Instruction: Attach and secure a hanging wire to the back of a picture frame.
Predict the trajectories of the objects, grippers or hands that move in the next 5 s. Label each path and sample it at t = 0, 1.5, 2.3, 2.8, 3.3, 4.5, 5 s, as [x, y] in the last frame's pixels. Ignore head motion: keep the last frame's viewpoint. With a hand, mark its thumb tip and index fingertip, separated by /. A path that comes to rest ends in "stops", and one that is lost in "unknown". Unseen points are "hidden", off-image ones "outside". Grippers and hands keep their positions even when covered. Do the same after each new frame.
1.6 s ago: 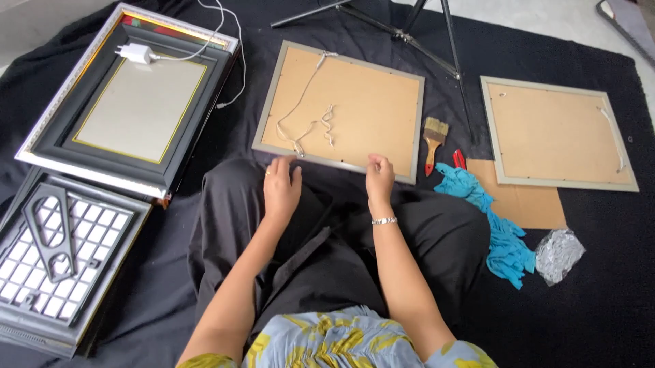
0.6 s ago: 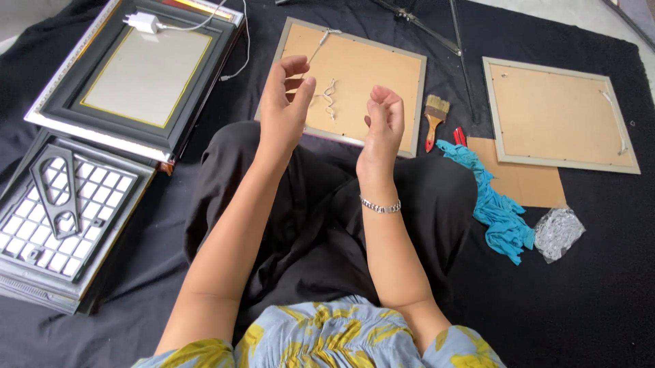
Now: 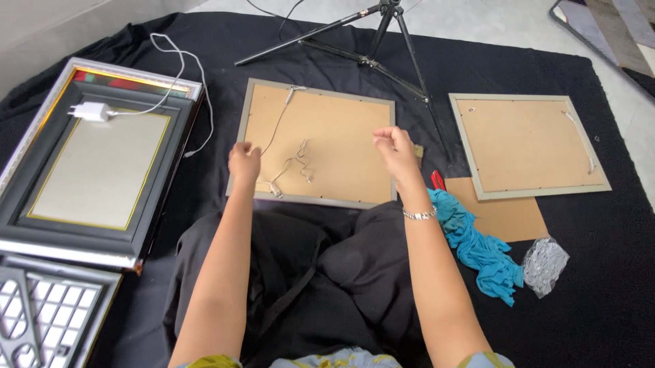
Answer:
picture frame with pink edge and brown backing: [317, 143] [333, 155] [288, 159] [289, 149] [306, 132] [341, 163] [365, 168]
white hanging cord: [285, 151] [292, 165] [262, 179] [271, 169] [299, 153] [355, 184] [355, 194]
left hand: [258, 147]/[248, 144] [251, 174]/[238, 178] [217, 205]/[203, 209] [232, 197]/[219, 200] [270, 179]/[260, 181] [242, 99]/[236, 99] [272, 131]/[259, 141]
right hand: [375, 140]/[376, 134] [423, 183]/[434, 194] [396, 161]/[412, 166] [396, 156]/[411, 158] [389, 167]/[394, 170] [404, 208]/[425, 207] [408, 205]/[437, 195]

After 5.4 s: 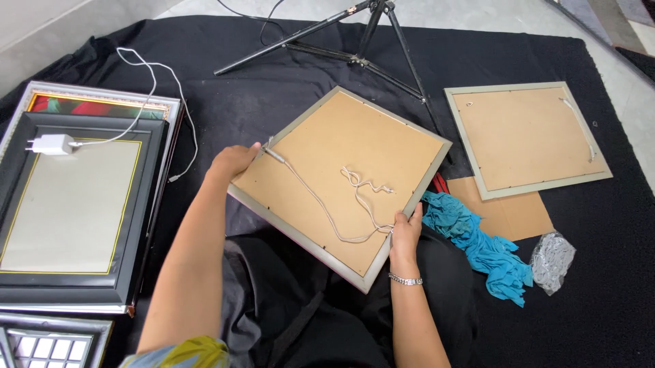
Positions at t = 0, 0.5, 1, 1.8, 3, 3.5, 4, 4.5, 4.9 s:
picture frame with pink edge and brown backing: [346, 180] [297, 175] [261, 162] [259, 158] [296, 152] [301, 157] [283, 153] [281, 156] [284, 145]
white hanging cord: [345, 202] [309, 205] [281, 193] [288, 178] [340, 172] [348, 166] [338, 148] [328, 140] [325, 134]
left hand: [259, 145]/[249, 157] [209, 175]/[206, 189] [183, 209]/[175, 212] [214, 209]/[208, 212] [223, 134]/[234, 146] [223, 116]/[224, 124] [207, 175]/[208, 175] [221, 198]/[212, 201] [233, 197]/[229, 208]
right hand: [398, 210]/[421, 200] [378, 195]/[392, 184] [339, 163]/[349, 155] [332, 149]/[343, 141] [380, 207]/[370, 209] [383, 207]/[375, 212] [384, 167]/[388, 175] [372, 167]/[376, 170] [364, 175]/[375, 174]

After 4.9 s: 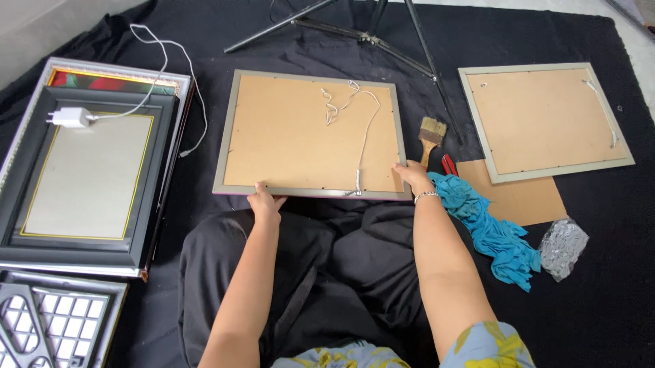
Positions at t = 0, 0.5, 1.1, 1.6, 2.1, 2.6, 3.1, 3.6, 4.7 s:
picture frame with pink edge and brown backing: [312, 133] [305, 124] [324, 125] stops
left hand: [256, 186]/[252, 197] [291, 166]/[261, 157] [348, 254]/[344, 227] [349, 199]/[349, 191] [345, 194]/[340, 193] [347, 205]/[340, 196] [349, 204]/[340, 195] [343, 198]/[343, 197] [346, 192]/[339, 193]
right hand: [389, 165]/[400, 165] [380, 155]/[389, 150] [374, 137]/[377, 130] [362, 158]/[360, 155] [359, 185]/[350, 185] [357, 180]/[352, 175] [371, 177]/[366, 176] [367, 183]/[360, 182] [352, 195]/[347, 191]

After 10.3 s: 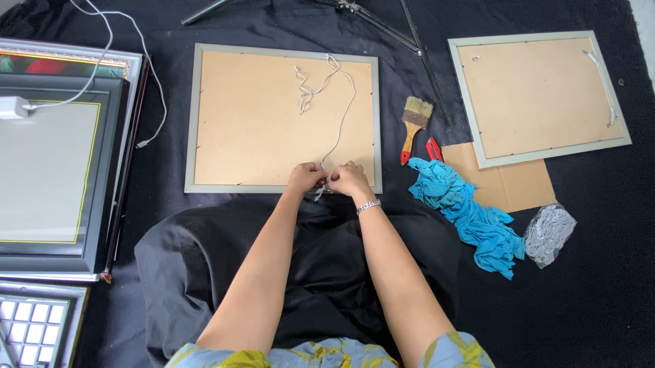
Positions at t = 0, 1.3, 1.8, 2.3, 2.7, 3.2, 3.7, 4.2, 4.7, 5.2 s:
right hand: [327, 185]/[332, 181] [329, 184]/[330, 181] [331, 183]/[333, 183] [325, 176]/[334, 184] [317, 173]/[319, 181] [330, 184]/[333, 183] [328, 180]/[333, 185] [332, 171]/[335, 179] [330, 186]/[329, 181] [326, 184]/[329, 179]

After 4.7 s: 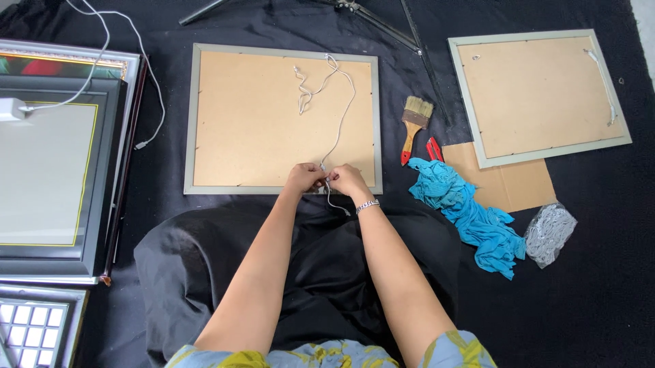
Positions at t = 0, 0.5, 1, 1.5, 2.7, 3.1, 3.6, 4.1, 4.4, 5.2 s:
right hand: [330, 185]/[328, 180] [325, 182]/[329, 177] [328, 175]/[333, 183] [328, 173]/[333, 180] [325, 181]/[329, 180] [329, 174]/[331, 178] [333, 169]/[333, 169] [327, 184]/[328, 180] stops

